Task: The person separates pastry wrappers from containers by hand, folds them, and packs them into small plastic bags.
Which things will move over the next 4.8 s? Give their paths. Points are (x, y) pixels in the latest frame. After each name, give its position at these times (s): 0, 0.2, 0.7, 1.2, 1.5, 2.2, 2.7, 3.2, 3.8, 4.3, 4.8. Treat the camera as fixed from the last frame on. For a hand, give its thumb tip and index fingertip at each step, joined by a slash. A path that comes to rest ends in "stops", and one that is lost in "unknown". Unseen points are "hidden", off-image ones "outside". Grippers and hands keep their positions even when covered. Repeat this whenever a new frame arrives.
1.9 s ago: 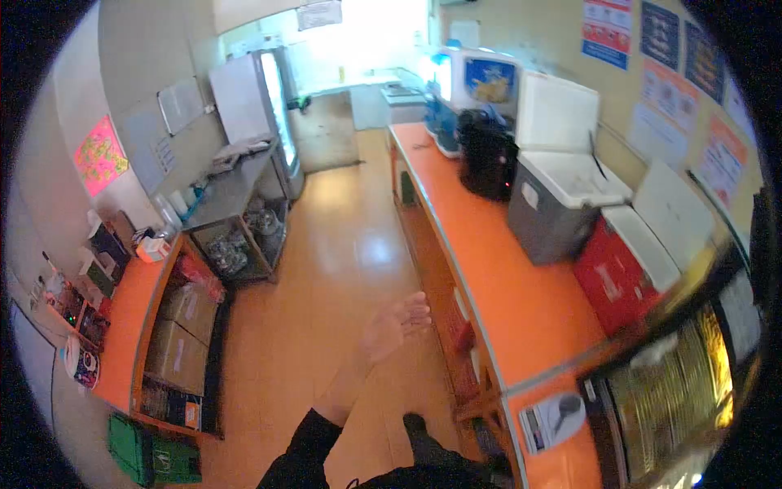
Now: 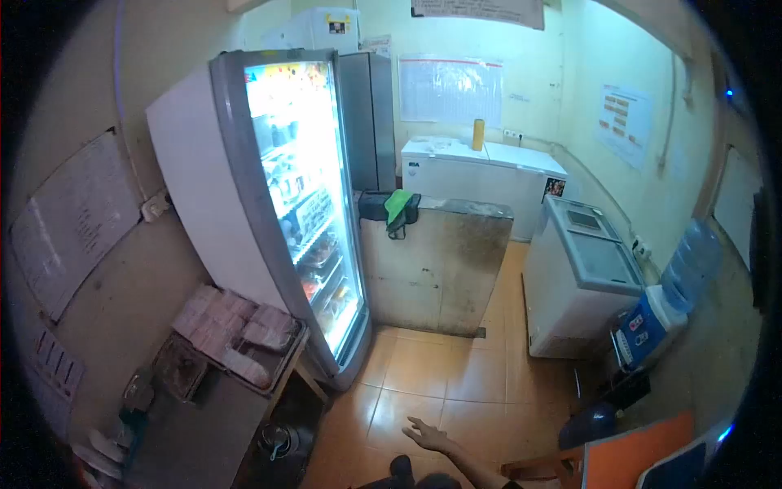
green cloth: (397, 207) (397, 207) (397, 207) (403, 189) (409, 180) (410, 191) (404, 196) (399, 200) (409, 194) (409, 194) hidden
left hand: (326, 467)/(325, 471) (349, 379)/(348, 378) (374, 307)/(367, 308) (401, 197)/(392, 187) (402, 183)/(401, 189) (408, 195)/(396, 190) (401, 201)/(395, 199) (394, 199)/(389, 205) (476, 210)/(467, 215) (468, 203)/(463, 211) (419, 194)/(416, 199)
right hand: (405, 418)/(413, 406) (416, 352)/(423, 343) (394, 213)/(396, 199) (401, 196)/(398, 190) (409, 180)/(410, 178) (459, 185)/(457, 181) (539, 197)/(539, 205) (533, 216)/(533, 219) (512, 229)/(511, 233) (494, 208)/(495, 214) (439, 148)/(437, 148)

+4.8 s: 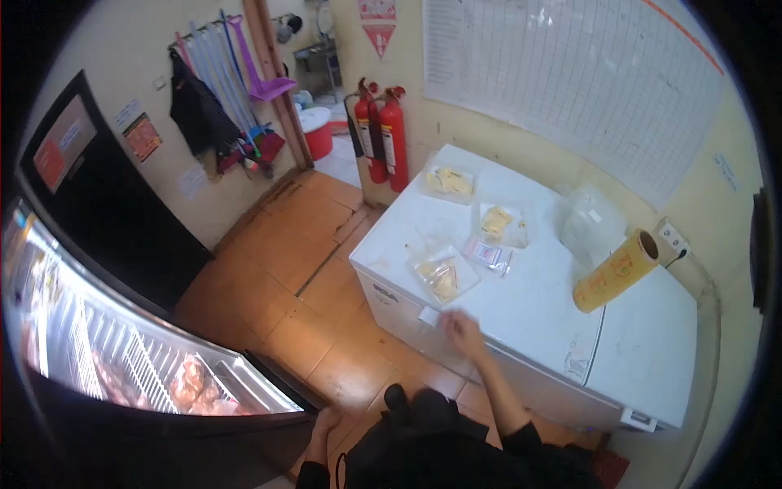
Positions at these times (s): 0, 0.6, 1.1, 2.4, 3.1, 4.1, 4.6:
small clear zip bag: (440, 275) (437, 257) (441, 214) (437, 199) (451, 229) (444, 249) (442, 256)
folded bundle of pastry wrappers: (441, 278) (437, 261) (440, 213) (435, 197) (449, 227) (439, 250) (437, 257)
left hand: (346, 411)/(343, 408) (417, 252)/(418, 244) (432, 206)/(435, 204) (423, 180)/(418, 174) (436, 217)/(450, 199) (455, 226)/(453, 231) (459, 234)/(452, 235)
right hand: (448, 327)/(444, 321) (446, 238)/(448, 239) (460, 193)/(460, 192) (450, 193)/(451, 194) (456, 208)/(458, 214) (460, 221)/(466, 229) (459, 226)/(461, 241)

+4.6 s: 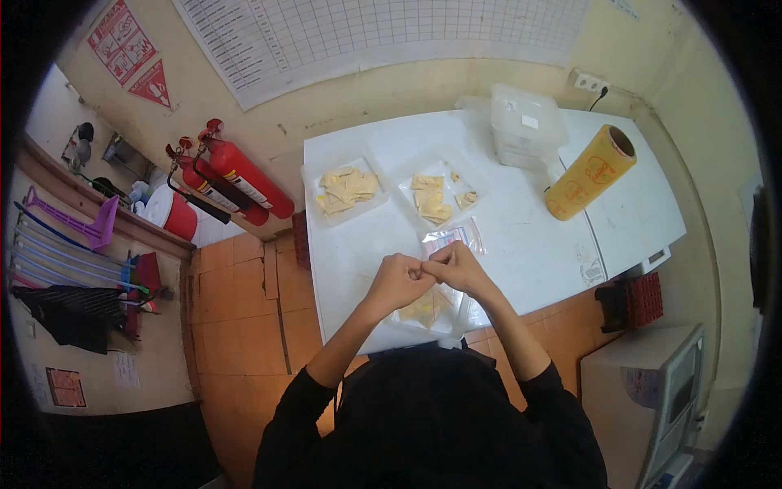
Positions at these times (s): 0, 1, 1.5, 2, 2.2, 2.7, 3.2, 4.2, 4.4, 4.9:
small clear zip bag: (422, 300) (418, 299) (419, 310) (409, 288) (385, 285) (388, 281) (399, 269) (422, 240) (427, 241) (429, 244)
folded bundle of pastry wrappers: (419, 306) hidden hidden (409, 297) (385, 285) (389, 281) (399, 268) (421, 241) (426, 243) (429, 244)
left hand: (432, 276)/(423, 280) (416, 295)/(414, 310) (421, 310)/(421, 321) (396, 288)/(385, 298) (376, 277)/(372, 297) (378, 276)/(375, 301) (388, 272)/(386, 288) (398, 244)/(403, 235) (400, 243)/(394, 242) (402, 240)/(398, 241)
right hand: (424, 266)/(438, 280) (415, 305)/(417, 304) (420, 314)/(421, 320) (421, 283)/(428, 282) (443, 328)/(435, 320) (506, 405)/(454, 400) (413, 266)/(408, 256) (456, 253)/(465, 246) (452, 258)/(463, 247) (444, 264)/(443, 256)

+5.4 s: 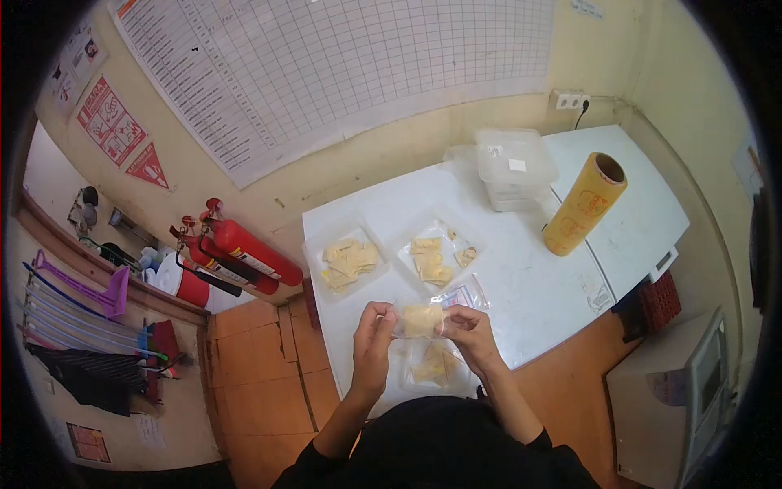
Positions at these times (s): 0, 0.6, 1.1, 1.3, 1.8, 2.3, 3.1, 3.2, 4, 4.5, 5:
small clear zip bag: (419, 320) (422, 320) (418, 329) (418, 329) (422, 329) (417, 327) (421, 330) (421, 330) (409, 319) (382, 313) (382, 313)
folded bundle of pastry wrappers: (422, 319) (424, 320) (423, 329) (424, 329) (429, 328) (437, 326) (450, 327) (451, 327) (458, 315) (468, 289) (428, 297)
left hand: (393, 314)/(399, 313) (404, 320)/(401, 310) (410, 324)/(403, 322) (410, 325)/(403, 321) (412, 325)/(408, 321) (417, 324)/(414, 323) (412, 323)/(418, 319) (411, 322)/(417, 319) (389, 307)/(397, 306) (384, 305)/(370, 293) (424, 308)/(421, 299)
right hand: (437, 331)/(437, 318) (434, 331)/(437, 315) (433, 339)/(430, 327) (432, 339)/(429, 327) (431, 338)/(428, 331) (435, 335)/(435, 324) (448, 338)/(449, 330) (449, 338)/(450, 330) (460, 326)/(464, 320) (469, 299)/(476, 294) (430, 307)/(439, 297)

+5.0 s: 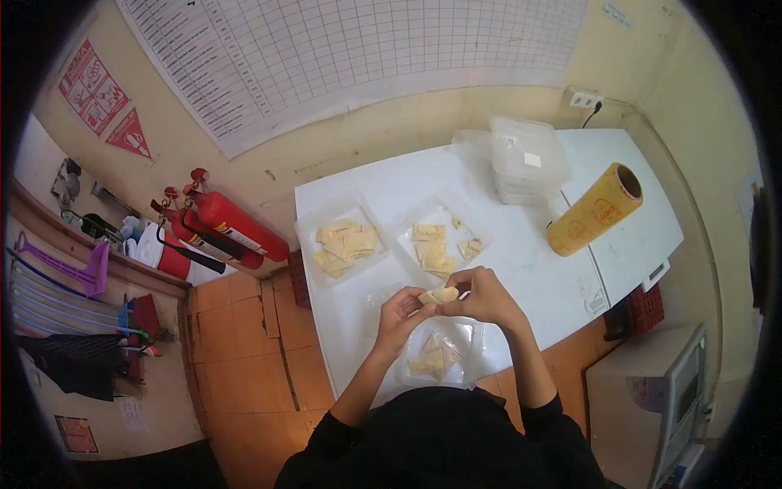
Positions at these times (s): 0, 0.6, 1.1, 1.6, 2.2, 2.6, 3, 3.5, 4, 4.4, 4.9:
folded bundle of pastry wrappers: (439, 296) (434, 297) (424, 288) (430, 295) (437, 316) (434, 315) (419, 319) (395, 333) (379, 298) stops
left hand: (433, 308)/(430, 296) (427, 304)/(426, 291) (425, 290)/(421, 276) (416, 293)/(417, 276) (424, 314)/(425, 295) (422, 312)/(425, 293) (413, 318)/(412, 299) (390, 336)/(400, 329) (381, 305)/(384, 299) (376, 308)/(370, 291) (367, 312)/(365, 296)
right hand: (442, 309)/(450, 297) (439, 310)/(442, 284) (444, 305)/(448, 281) (461, 295)/(461, 284) (466, 288)/(458, 278) (463, 294)/(453, 291) (443, 314)/(437, 298) (413, 313)/(406, 317) (393, 285)/(391, 289) (396, 288)/(397, 287) (410, 292)/(410, 291)

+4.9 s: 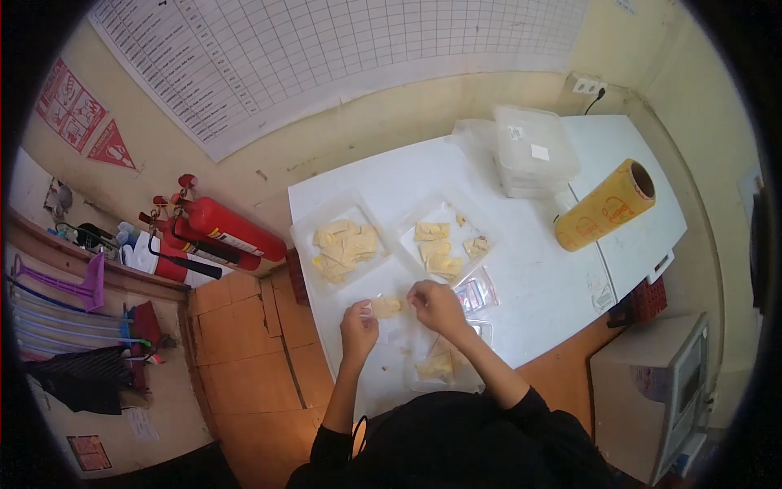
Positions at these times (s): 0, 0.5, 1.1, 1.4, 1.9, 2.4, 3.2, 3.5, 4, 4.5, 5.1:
pale yellow pastry wrapper: (448, 265) (446, 263) (457, 241) (452, 243) (408, 271) (361, 284) (391, 283) (384, 282) (402, 276) (424, 259) (402, 276)
pale yellow pastry wrapper: hidden hidden (445, 265) (445, 265) (445, 265) (438, 268) (457, 240) (477, 238) (462, 249) (460, 259) (460, 259)
left hand: (371, 318)/(368, 303) (376, 318)/(376, 306) (399, 298)/(402, 288) (419, 280)/(421, 270) (400, 278)/(403, 267) (360, 294)/(363, 268) (384, 291)/(391, 277) (384, 290)/(383, 281) (408, 285)/(398, 279) (426, 268)/(410, 254) (405, 284)/(393, 276)
right hand: (415, 299)/(416, 297) (441, 272)/(444, 252) (453, 250)/(462, 243) (458, 245)/(458, 246) (447, 251)/(451, 247) (443, 273)/(447, 261) (466, 237)/(456, 237) (480, 236)/(484, 228) (469, 249)/(465, 238) (456, 245)/(449, 231) (440, 235)/(440, 221)

